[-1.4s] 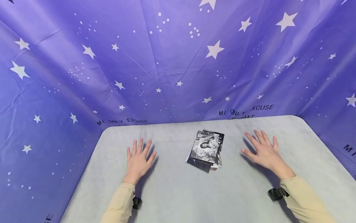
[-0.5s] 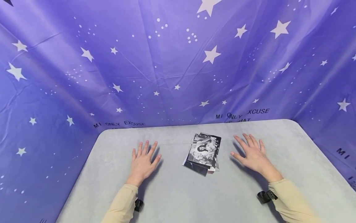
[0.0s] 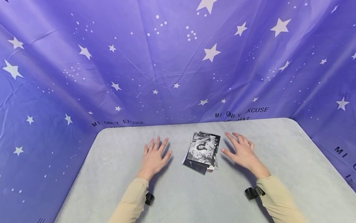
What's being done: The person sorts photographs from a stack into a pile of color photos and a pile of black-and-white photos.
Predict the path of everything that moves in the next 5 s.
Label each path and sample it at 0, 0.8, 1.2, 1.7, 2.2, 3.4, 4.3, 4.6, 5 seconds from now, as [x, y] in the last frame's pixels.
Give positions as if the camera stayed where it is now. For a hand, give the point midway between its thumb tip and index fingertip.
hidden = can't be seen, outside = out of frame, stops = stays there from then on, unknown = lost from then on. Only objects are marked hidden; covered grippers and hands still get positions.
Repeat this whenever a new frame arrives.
black-and-white photo with a dark curved figure: [201, 148] [202, 148] [202, 148] [202, 149] [198, 152] [169, 162] [148, 167] stops
left hand: [172, 145] [193, 147] [195, 148] [195, 149] [191, 151] [161, 164] [139, 169] stops
right hand: [227, 141] [215, 146] [214, 150] [214, 150] [211, 152] [181, 162] [159, 169] stops

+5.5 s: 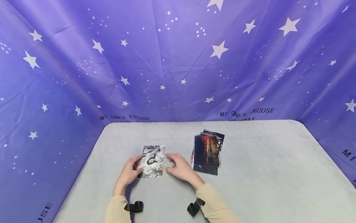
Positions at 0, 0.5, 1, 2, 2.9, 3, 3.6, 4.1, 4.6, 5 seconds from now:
red and dark blue color photo: [206, 151] [206, 151] [206, 151] [206, 150] [205, 149] [205, 150] [208, 152] [213, 154] [221, 155] [224, 155]
left hand: [144, 164] [144, 162] [177, 155] [197, 154] [196, 154] [197, 154] [199, 155] [205, 157] [214, 158] [217, 159]
right hand: [168, 162] [197, 154] [215, 151] [218, 155] [217, 156] [217, 156] [219, 157] [226, 158] [235, 156] [237, 155]

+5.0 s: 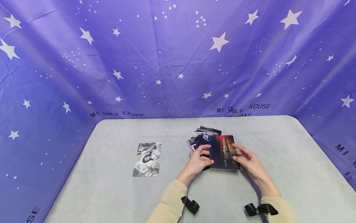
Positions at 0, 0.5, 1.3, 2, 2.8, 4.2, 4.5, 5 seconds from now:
red and dark blue color photo: [223, 152] [231, 151] [247, 152] [249, 153] stops
left hand: [215, 156] [224, 153] [241, 153] [243, 155] [245, 157] [223, 151] [215, 149] [200, 151]
right hand: [235, 152] [243, 150] [260, 151] [261, 154] [261, 155] [241, 152] [232, 152] [225, 154]

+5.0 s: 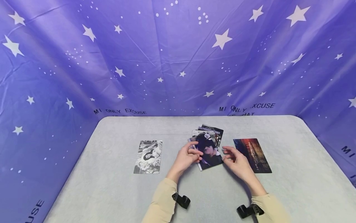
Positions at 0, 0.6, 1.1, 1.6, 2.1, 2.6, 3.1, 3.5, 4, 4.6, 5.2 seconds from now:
purple color portrait photo: [206, 152] [205, 151] [206, 152] [205, 152] [205, 150] [202, 149] [202, 148] [194, 148] [187, 148] [184, 148] [206, 147]
left hand: [201, 150] [194, 154] [195, 156] [194, 156] [191, 154] [191, 153] [188, 151] [182, 147] [173, 146] [171, 145] [194, 141]
right hand: [226, 154] [222, 154] [220, 155] [218, 155] [218, 151] [215, 152] [215, 151] [207, 151] [199, 152] [195, 151] [217, 152]

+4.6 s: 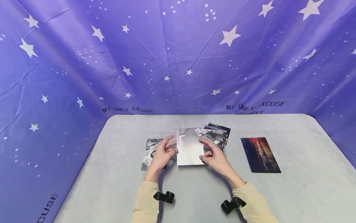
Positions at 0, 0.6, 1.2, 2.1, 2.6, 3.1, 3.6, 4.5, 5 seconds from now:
purple color portrait photo: [190, 146] [212, 146] [227, 145] [246, 147] [255, 150] [261, 152] [263, 155] [260, 155] [260, 155]
left hand: [178, 143] [200, 140] [218, 139] [237, 141] [245, 147] [250, 150] [253, 153] [256, 156] [240, 152]
right hand: [202, 150] [224, 151] [240, 151] [259, 153] [269, 155] [275, 155] [274, 156] stops

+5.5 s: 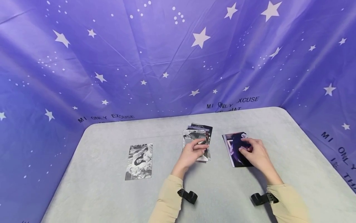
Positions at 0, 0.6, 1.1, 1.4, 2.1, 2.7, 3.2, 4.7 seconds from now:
left hand: [207, 146] [193, 145] [185, 146] [184, 146] [184, 146] [189, 146] [189, 144] [181, 146]
right hand: [245, 145] [231, 145] [221, 147] [215, 148] [208, 147] [210, 146] [208, 146] [203, 148]

